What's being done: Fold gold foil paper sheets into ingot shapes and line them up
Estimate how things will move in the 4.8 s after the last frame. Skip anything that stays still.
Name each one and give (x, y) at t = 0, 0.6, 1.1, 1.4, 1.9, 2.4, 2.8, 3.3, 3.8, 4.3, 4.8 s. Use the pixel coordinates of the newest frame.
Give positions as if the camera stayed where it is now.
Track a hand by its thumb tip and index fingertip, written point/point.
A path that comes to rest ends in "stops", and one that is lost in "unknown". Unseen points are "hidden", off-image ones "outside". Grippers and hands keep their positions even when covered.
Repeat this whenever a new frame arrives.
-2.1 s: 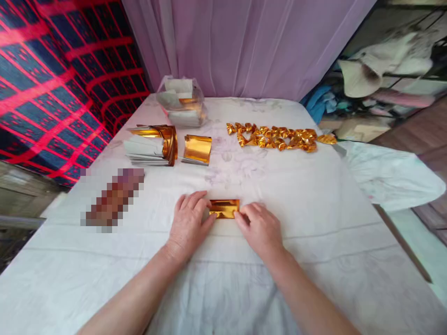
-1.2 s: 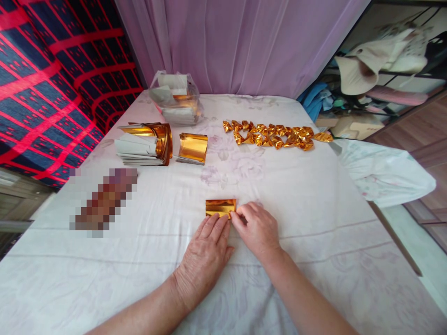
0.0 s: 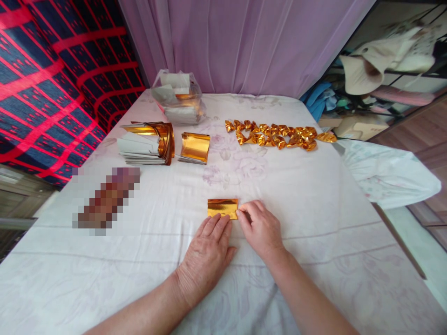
left hand: (234, 245)/(231, 223) (234, 245)/(234, 223) (234, 245)/(232, 223) (235, 245)/(234, 221) (233, 244)/(231, 220) (231, 245)/(228, 222) (224, 245)/(220, 222) (214, 242)/(210, 221) (216, 241)/(213, 221) (216, 240)/(214, 221) (217, 242)/(218, 220)
right hand: (241, 209)/(241, 213) (237, 214)/(238, 214) (243, 215)/(240, 216) (242, 214)/(239, 217) (237, 212)/(237, 213) (236, 211)/(238, 214) (237, 211)/(238, 214) (237, 211)/(237, 214) (223, 226)/(213, 221) (227, 226)/(219, 225) (237, 225)/(227, 225)

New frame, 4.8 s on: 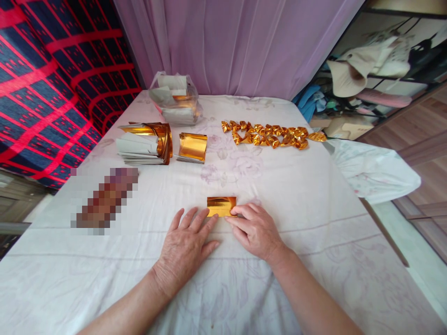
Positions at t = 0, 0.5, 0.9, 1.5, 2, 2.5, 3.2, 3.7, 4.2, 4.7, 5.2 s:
gold foil paper sheet: (221, 207) (221, 207) (222, 206) (222, 208) (221, 209) (221, 211) (223, 216) (228, 211) (228, 215) (226, 213) (225, 212)
left hand: (216, 238)/(216, 217) (216, 239)/(215, 218) (216, 238)/(211, 219) (208, 226)/(208, 221) (207, 225)/(208, 221) (207, 226)/(208, 220) (202, 222)/(205, 215) (205, 225)/(210, 214) (210, 235)/(218, 217) (215, 232)/(219, 212) (220, 235)/(216, 210)
right hand: (234, 222)/(225, 221) (242, 221)/(231, 220) (244, 220)/(233, 220) (242, 212)/(238, 207) (241, 214)/(236, 208) (239, 217)/(236, 217) (249, 222)/(237, 219) (244, 216)/(242, 213) (244, 213)/(242, 197) (240, 211)/(237, 195) (239, 209)/(236, 195)

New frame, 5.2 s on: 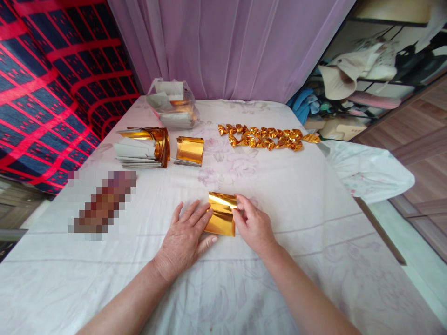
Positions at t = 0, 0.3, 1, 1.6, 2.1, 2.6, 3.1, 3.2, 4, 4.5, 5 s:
right hand: (236, 210)/(234, 197) (236, 211)/(235, 195) (236, 210)/(234, 194) (235, 208)/(234, 194) (233, 210)/(227, 210) (222, 229)/(219, 220) (226, 222)/(222, 218) (227, 220)/(224, 217) (232, 213)/(229, 214) (232, 214)/(232, 216) (230, 210)/(233, 217)

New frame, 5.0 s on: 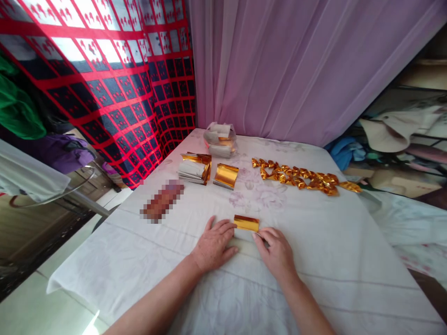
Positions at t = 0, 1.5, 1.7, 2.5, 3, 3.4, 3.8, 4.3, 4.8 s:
left hand: (237, 250)/(239, 235) (246, 265)/(251, 243) stops
right hand: (255, 233)/(256, 241) (256, 231)/(257, 239) (256, 230)/(258, 240) (256, 230)/(258, 239) (256, 230)/(258, 239) (256, 230)/(258, 239) (256, 231)/(258, 233) stops

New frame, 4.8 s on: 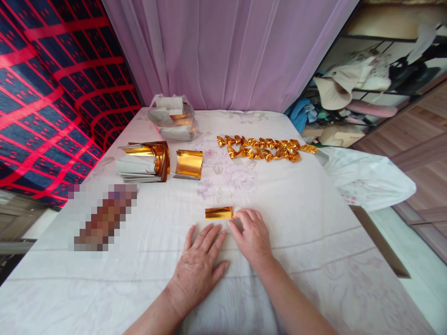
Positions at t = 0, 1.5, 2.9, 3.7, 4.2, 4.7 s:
left hand: (223, 259)/(226, 232) (224, 259)/(226, 232) (229, 259)/(226, 232) (216, 258)/(216, 232) (208, 255)/(210, 233) (210, 254)/(212, 237)
right hand: (231, 219)/(233, 220) (231, 229)/(229, 232) (232, 226)/(225, 227) (229, 229)/(224, 227) (224, 229)/(223, 226) (225, 230)/(225, 229)

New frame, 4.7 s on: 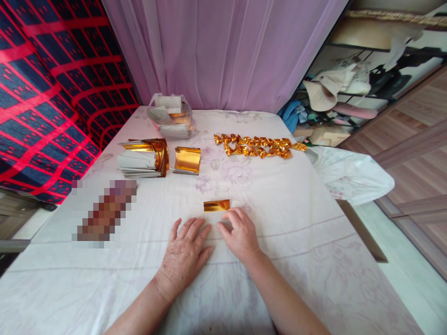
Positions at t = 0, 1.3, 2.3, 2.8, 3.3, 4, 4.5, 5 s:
left hand: (209, 243)/(210, 228) (208, 244)/(211, 227) (207, 244)/(211, 227) (195, 238)/(206, 223) (186, 230)/(192, 229) (184, 226)/(188, 226) (187, 227)/(191, 223) (207, 223)/(209, 216)
right hand: (222, 221)/(222, 220) (238, 221)/(227, 219) (227, 223)/(220, 223) (216, 223)/(219, 221) (216, 223)/(219, 221) (224, 222)/(220, 223) (219, 221)/(220, 221) (232, 216)/(230, 212)

